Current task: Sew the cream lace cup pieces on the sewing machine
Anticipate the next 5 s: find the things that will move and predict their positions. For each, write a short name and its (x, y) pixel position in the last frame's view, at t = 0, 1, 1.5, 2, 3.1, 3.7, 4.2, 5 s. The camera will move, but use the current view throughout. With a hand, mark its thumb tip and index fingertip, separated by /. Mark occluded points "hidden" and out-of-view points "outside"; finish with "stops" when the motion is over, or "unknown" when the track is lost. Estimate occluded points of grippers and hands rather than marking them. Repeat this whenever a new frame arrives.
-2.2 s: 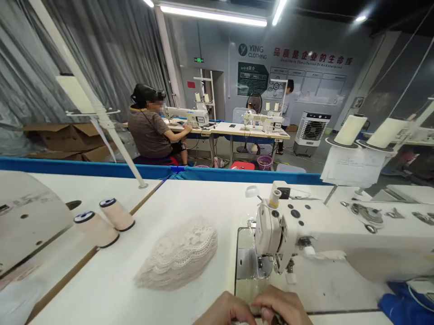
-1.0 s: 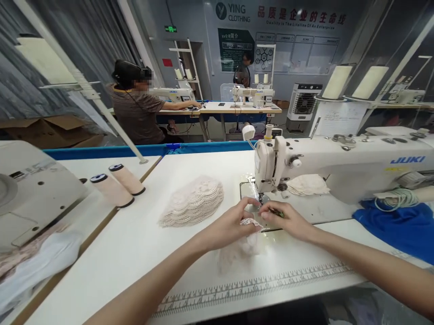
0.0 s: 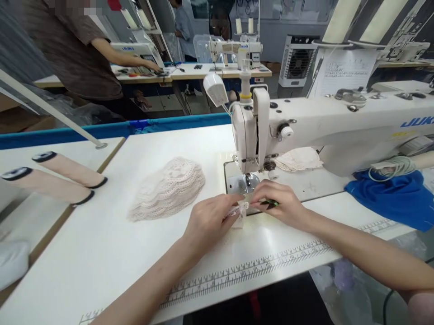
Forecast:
cream lace cup piece: (240, 215) (241, 242) (228, 224) (235, 216) (235, 230) (234, 230) (234, 226) (235, 224)
green thread snips: (269, 203) (272, 217) (275, 200) (270, 199) (274, 206) (271, 211) (277, 203) (273, 204)
left hand: (239, 210)/(244, 207) (256, 242)/(253, 241) (242, 203)/(243, 203) (242, 194)/(242, 198) (248, 203)/(250, 191) (250, 205)/(247, 192) (246, 201)/(246, 189) (244, 200)/(244, 187)
right hand: (256, 208)/(254, 209) (254, 222)/(259, 225) (255, 210)/(257, 209) (248, 211)/(253, 210) (252, 209)/(252, 208) (253, 213)/(249, 214) (257, 206)/(254, 203) (254, 208)/(254, 209)

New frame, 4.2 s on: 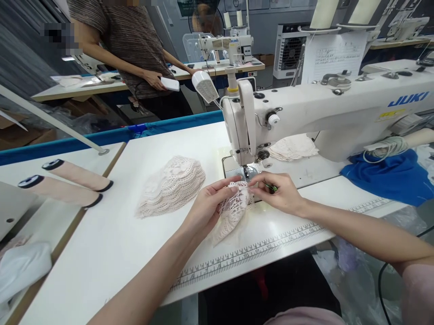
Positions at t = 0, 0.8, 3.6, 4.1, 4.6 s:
cream lace cup piece: (231, 211) (232, 209) hidden hidden (238, 198)
green thread snips: (270, 187) (267, 188) outside outside outside
right hand: (251, 191)/(249, 189) (249, 193)/(250, 194) outside outside outside

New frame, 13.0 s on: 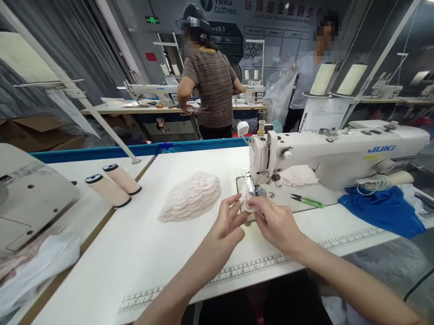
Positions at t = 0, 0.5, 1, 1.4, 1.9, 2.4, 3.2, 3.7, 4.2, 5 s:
cream lace cup piece: (248, 200) (279, 258) (268, 227) (266, 228) (259, 228) (256, 226) (252, 227) (253, 225) (254, 223) (260, 223)
left hand: (244, 227)/(243, 197) (262, 224)/(261, 231) (262, 204)/(259, 213) (253, 204)/(248, 210) (250, 207)/(247, 212) (248, 207)/(245, 212) (249, 222)/(249, 216) unknown
right hand: (258, 212)/(246, 204) (273, 230)/(273, 232) (264, 210)/(261, 206) (250, 208)/(254, 207) (249, 207)/(256, 209) (247, 203)/(254, 206) (255, 216)/(257, 219) unknown

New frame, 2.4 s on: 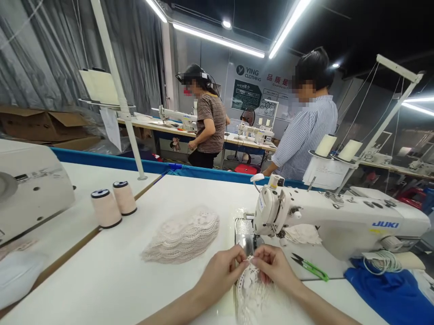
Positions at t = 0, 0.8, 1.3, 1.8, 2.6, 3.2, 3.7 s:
cream lace cup piece: (254, 292) (249, 294) (250, 290) (251, 286) (260, 289) (263, 293) (259, 291)
left hand: (248, 263)/(243, 268) (246, 284)/(247, 276) unknown
right hand: (249, 258)/(255, 262) (255, 277)/(256, 282) unknown

